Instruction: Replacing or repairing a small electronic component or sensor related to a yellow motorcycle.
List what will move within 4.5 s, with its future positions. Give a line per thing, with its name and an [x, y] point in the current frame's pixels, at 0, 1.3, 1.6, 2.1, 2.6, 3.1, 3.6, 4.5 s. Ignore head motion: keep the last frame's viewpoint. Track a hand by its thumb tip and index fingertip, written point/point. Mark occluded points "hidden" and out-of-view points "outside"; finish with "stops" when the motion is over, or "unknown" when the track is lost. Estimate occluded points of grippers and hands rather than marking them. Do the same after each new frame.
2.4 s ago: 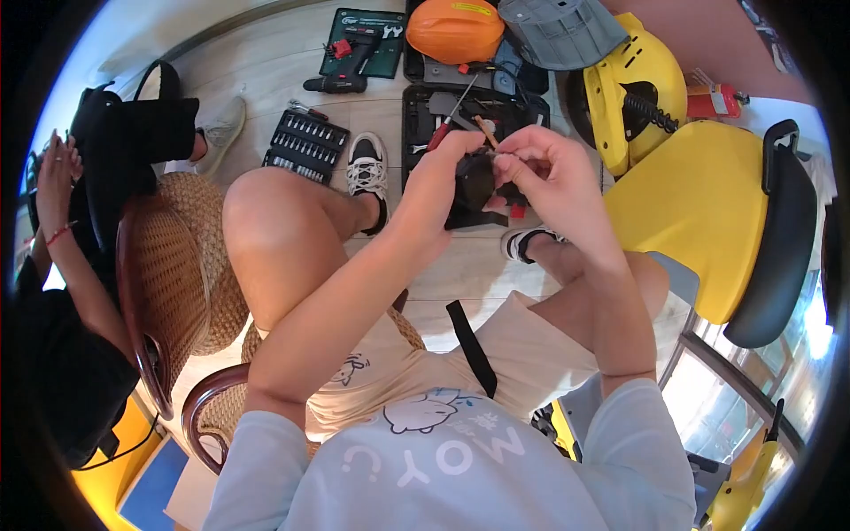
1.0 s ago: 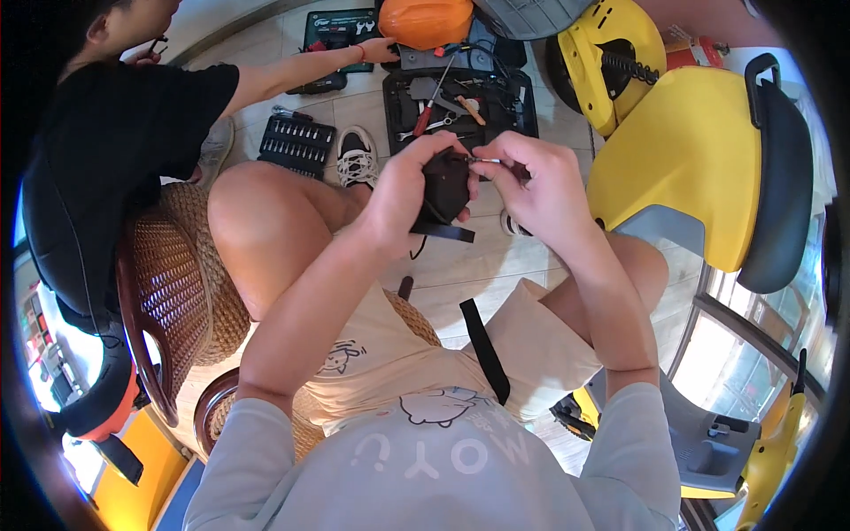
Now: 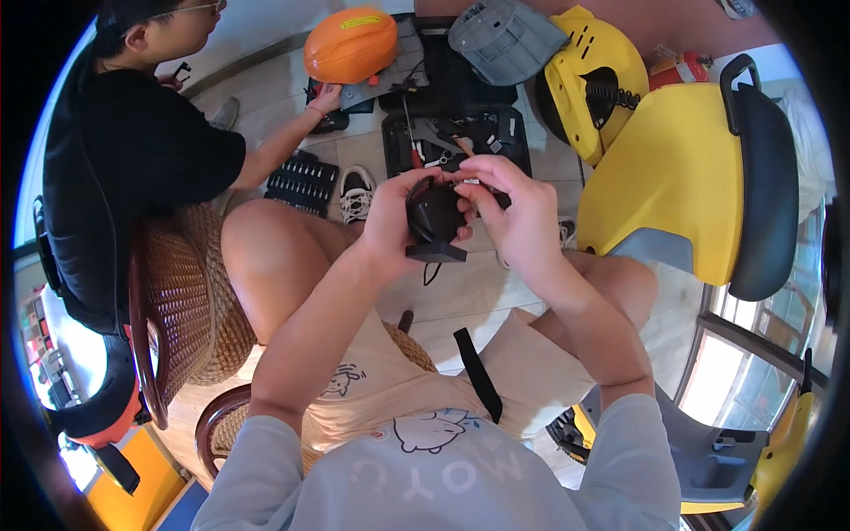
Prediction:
right hand: [467, 183]/[467, 161] [460, 186]/[454, 167] [468, 180]/[457, 160] [460, 186]/[454, 176] [461, 182]/[454, 172] [466, 169]/[464, 153] [463, 175]/[464, 170] [455, 184]/[451, 168]

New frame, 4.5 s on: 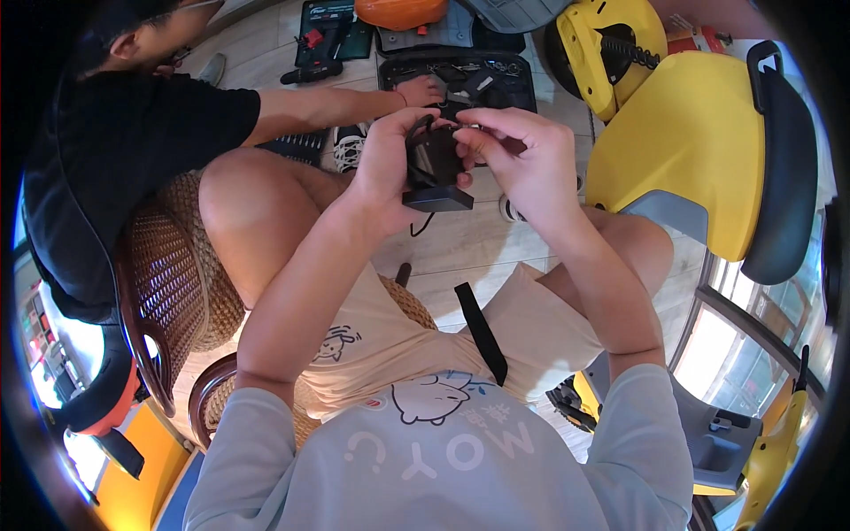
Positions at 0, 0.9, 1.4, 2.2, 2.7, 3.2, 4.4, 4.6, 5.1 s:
black electronic device with square base and cable: [434, 165] [432, 162] [435, 162] [438, 167] [438, 168] [445, 166] [443, 184] [465, 214] [509, 338]
small screwdriver with silver shaft: [481, 129] [480, 122] [475, 123] [479, 127] [479, 126] [482, 126] [490, 146] [510, 182] [561, 353]
left hand: [431, 110]/[451, 122] [428, 104]/[448, 122] [432, 106]/[451, 123] [434, 110]/[457, 125] [434, 112]/[462, 125] [440, 109]/[461, 124] [455, 133]/[471, 143] [490, 165]/[499, 188] [554, 329]/[549, 339]
right hand: [466, 134]/[463, 115] [472, 127]/[462, 108] [474, 127]/[465, 109] [477, 130]/[475, 120] [480, 124]/[480, 110] [480, 132]/[478, 115] [485, 149]/[485, 144] [507, 190]/[510, 187] [553, 348]/[561, 347]

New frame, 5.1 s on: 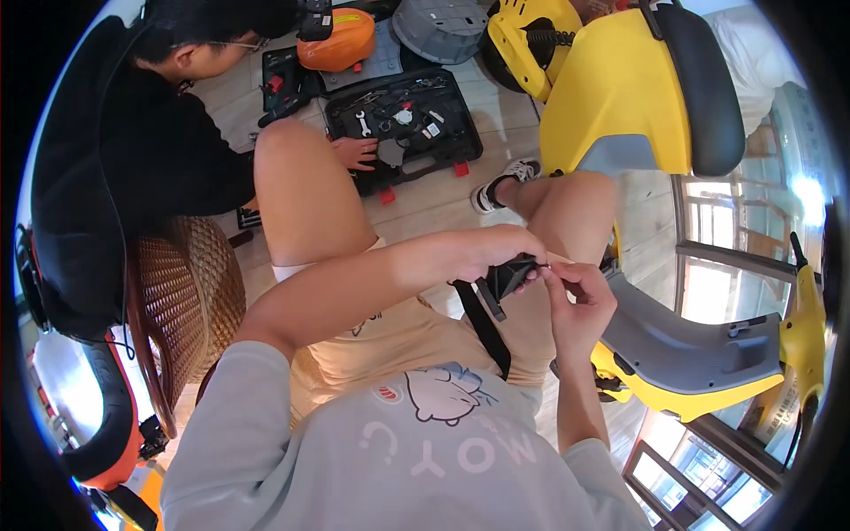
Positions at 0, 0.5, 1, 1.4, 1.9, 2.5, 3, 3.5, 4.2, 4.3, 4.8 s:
black electronic device with square base and cable: [505, 280] [503, 291] [501, 287] [500, 277] [500, 243] [520, 234] [521, 221] [523, 213] [524, 213] [518, 213] [511, 181]
small screwdriver with silver shaft: [555, 272] [553, 287] [542, 280] [543, 269] [541, 233] [557, 221] [560, 205] [555, 192] [555, 185] [556, 181] hidden
left hand: [543, 259]/[541, 270] [550, 274]/[543, 285] [544, 261]/[537, 272] [541, 259]/[530, 267] [538, 217]/[527, 232] [551, 208]/[544, 222] [547, 188]/[544, 201] [545, 178]/[546, 195] [542, 167]/[552, 185] [541, 164]/[553, 180] [530, 135]/[531, 141]
right hand: [546, 270]/[553, 267] [563, 275]/[547, 301] [538, 280]/[539, 287] [541, 273]/[549, 278] [546, 240]/[549, 232] [556, 219]/[548, 232] [551, 206]/[550, 200] [546, 192]/[546, 208] [547, 178]/[540, 155] [548, 176]/[539, 149] [560, 148]/[538, 149]

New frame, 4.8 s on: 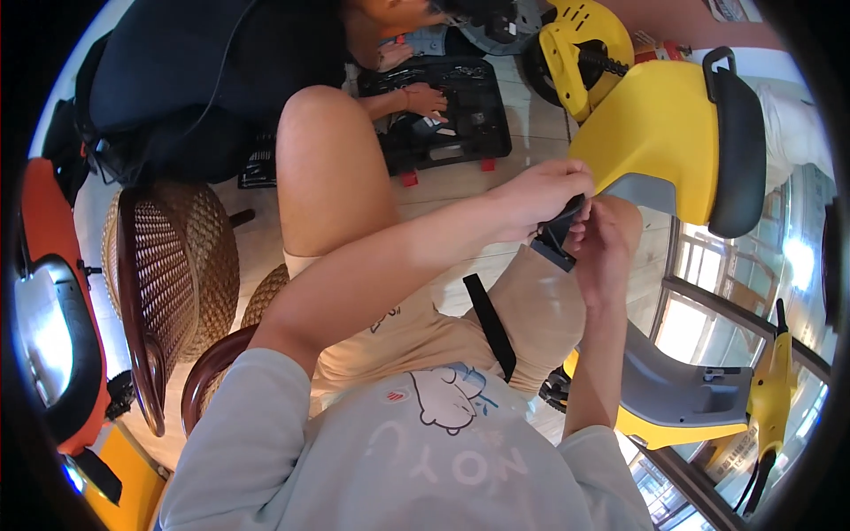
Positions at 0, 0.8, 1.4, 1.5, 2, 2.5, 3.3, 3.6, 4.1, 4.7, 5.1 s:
black electronic device with square base and cable: [559, 232] [565, 213] [567, 207] [569, 205] [560, 196] [562, 197] [566, 199] [569, 200] [571, 207] [574, 226] [572, 219]
left hand: [589, 191]/[589, 198] [564, 180]/[578, 152] [554, 180]/[561, 158] [556, 177]/[556, 156] [545, 168]/[535, 150] [542, 168]/[530, 149] [551, 164]/[553, 148] [554, 165]/[556, 149] [555, 175]/[559, 161] [570, 186]/[572, 173] [560, 191]/[567, 178]
right hand: [609, 206]/[587, 200] [562, 214]/[561, 204] [548, 207]/[569, 227] [549, 205]/[571, 224] [543, 199]/[568, 213] [545, 199]/[569, 213] [547, 204]/[571, 216] [547, 205]/[573, 215] [551, 209]/[575, 221] [556, 228]/[577, 237] [557, 222]/[578, 230]

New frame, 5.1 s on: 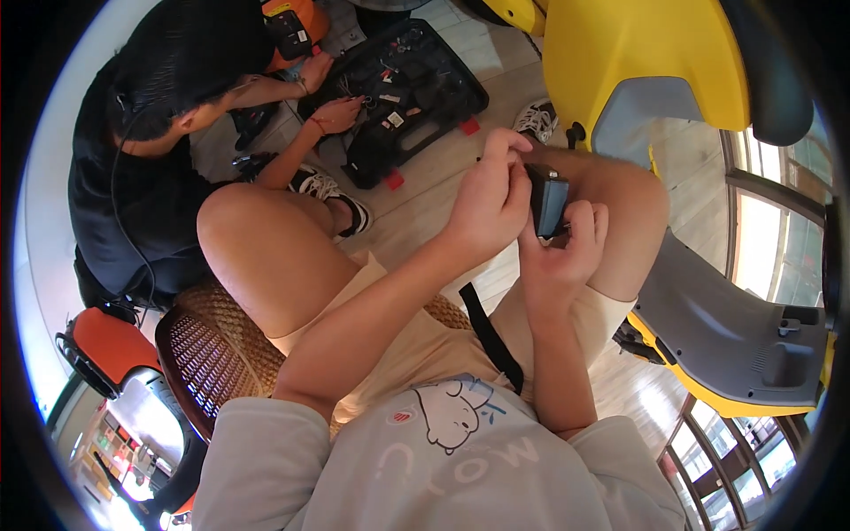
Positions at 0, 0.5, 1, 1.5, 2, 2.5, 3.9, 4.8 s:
black electronic device with square base and cable: [546, 200] [543, 201] [541, 201] [528, 202] [526, 210] [501, 214] [490, 182] [481, 173]
small screwdriver with silver shaft: hidden hidden hidden hidden hidden hidden [527, 200] [500, 202]
left hand: [521, 166]/[523, 145] [515, 166]/[517, 150] [513, 162]/[516, 144] [435, 114]/[429, 115] [379, 124]/[377, 131] [512, 218]/[525, 201] [503, 164]/[519, 141] [500, 182]/[514, 159]
right hand: [528, 210]/[556, 216] [525, 208]/[555, 215] [523, 207]/[553, 217] [516, 209]/[550, 219] [510, 217]/[542, 230] [530, 188]/[521, 203] [526, 200]/[534, 207] [495, 201]/[483, 210]

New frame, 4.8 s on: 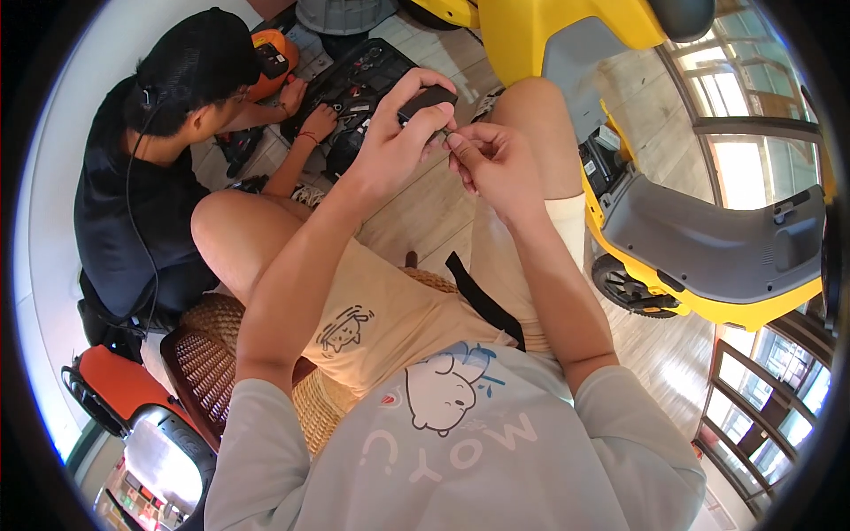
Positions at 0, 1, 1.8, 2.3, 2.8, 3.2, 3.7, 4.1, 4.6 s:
black electronic device with square base and cable: [428, 106] [410, 121] [416, 118] [422, 118] [437, 108] [424, 113] [422, 99] [434, 98] [423, 100]
small screwdriver with silver shaft: [454, 138] [438, 136] [454, 127] [452, 134] [460, 130] [446, 125] [452, 120] [458, 119] [437, 120]
left hand: [442, 106]/[453, 93] [406, 86]/[426, 97] [410, 78]/[431, 93] [412, 78]/[432, 90] [427, 93]/[447, 82] [406, 88]/[430, 80] [404, 76]/[431, 69] [425, 90]/[450, 77] [409, 86]/[429, 78]
right hand: [450, 138]/[442, 148] [447, 138]/[441, 128] [453, 124]/[454, 117] [454, 137]/[458, 132] [454, 132]/[448, 138] [458, 134]/[451, 124] [442, 125]/[448, 117] [445, 120]/[441, 134] [440, 127]/[437, 117]

